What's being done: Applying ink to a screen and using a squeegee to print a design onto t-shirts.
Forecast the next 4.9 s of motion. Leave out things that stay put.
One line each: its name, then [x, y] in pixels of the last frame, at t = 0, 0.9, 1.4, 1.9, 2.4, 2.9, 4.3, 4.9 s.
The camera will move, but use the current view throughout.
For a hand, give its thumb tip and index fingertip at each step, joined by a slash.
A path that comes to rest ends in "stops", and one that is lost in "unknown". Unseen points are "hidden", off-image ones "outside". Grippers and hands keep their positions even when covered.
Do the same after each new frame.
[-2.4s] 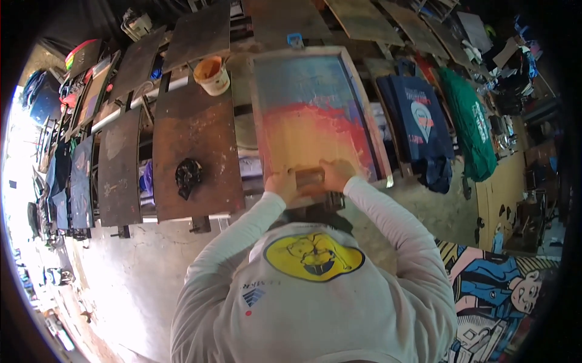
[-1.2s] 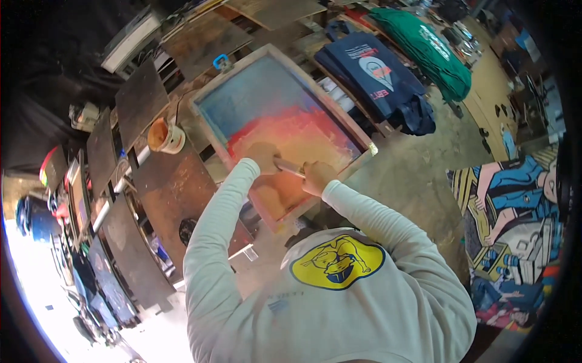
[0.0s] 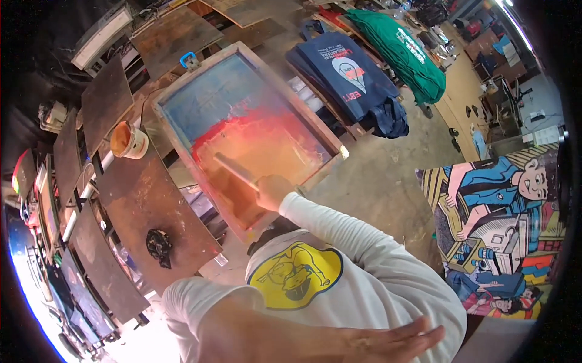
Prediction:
wooden squeegee: [240, 173] [286, 151] [256, 164] [262, 159] [239, 164] [246, 170] [257, 182] [265, 195]
left hand: outside/[372, 358] [275, 145]/[282, 138] [249, 155]/[255, 147] [254, 158]/[263, 145] [227, 165]/[229, 156] [232, 181]/[231, 170] [249, 191]/[241, 183] [256, 206]/[248, 197]
right hand: [260, 192]/[265, 187] [286, 170]/[291, 168] [265, 176]/[269, 175] [265, 175]/[269, 174] [251, 175]/[253, 170] [263, 171]/[261, 162] [274, 178]/[272, 169] [283, 189]/[278, 181]

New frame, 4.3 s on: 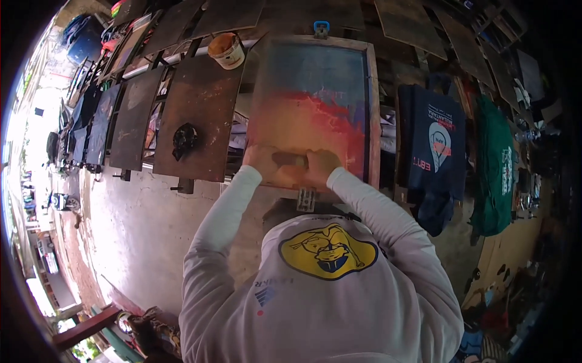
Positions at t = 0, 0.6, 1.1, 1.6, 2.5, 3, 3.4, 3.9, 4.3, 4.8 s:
wooden squeegee: [291, 160] [289, 174] [296, 155] [298, 133] [290, 168] [291, 180] [299, 140] [297, 117] [293, 114] [292, 177]
left hand: [280, 161]/[280, 150] [275, 176]/[276, 164] [279, 163]/[287, 147] [284, 139]/[280, 128] [279, 173]/[277, 157] [276, 184]/[276, 170] [286, 150]/[288, 134] [286, 124]/[285, 108] [286, 119]/[279, 108] [281, 180]/[278, 164]
right hand: [305, 168]/[311, 161] [305, 182]/[307, 173] [311, 163]/[313, 158] [313, 137]/[316, 133] [305, 175]/[308, 168] [307, 185]/[309, 178] [317, 145]/[318, 140] [304, 124]/[317, 115] [311, 115]/[314, 112] [305, 183]/[312, 178]

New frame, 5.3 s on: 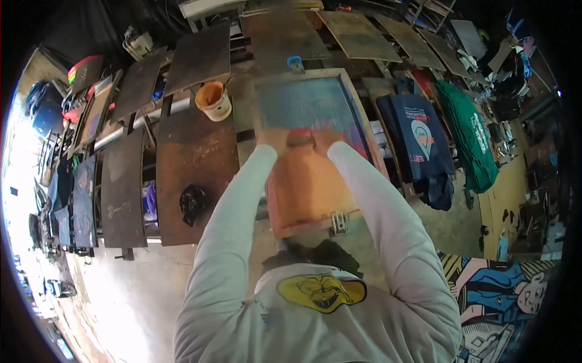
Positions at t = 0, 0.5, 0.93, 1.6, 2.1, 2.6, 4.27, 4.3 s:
wooden squeegee: [300, 139] [304, 171] [313, 198] [297, 149] [301, 150] [310, 202] [396, 193] [391, 191]
left hand: [293, 150]/[287, 142] [292, 178]/[289, 160] [309, 204]/[298, 191] [298, 158]/[286, 149] [302, 158]/[289, 151] [304, 208]/[296, 191] [391, 213]/[394, 207] [390, 214]/[394, 207]
right hand: [316, 147]/[317, 142] [317, 171]/[320, 166] [329, 199]/[331, 194] [310, 148]/[310, 142] [311, 148]/[315, 143] [319, 206]/[327, 196] [395, 216]/[389, 214] [391, 214]/[386, 211]

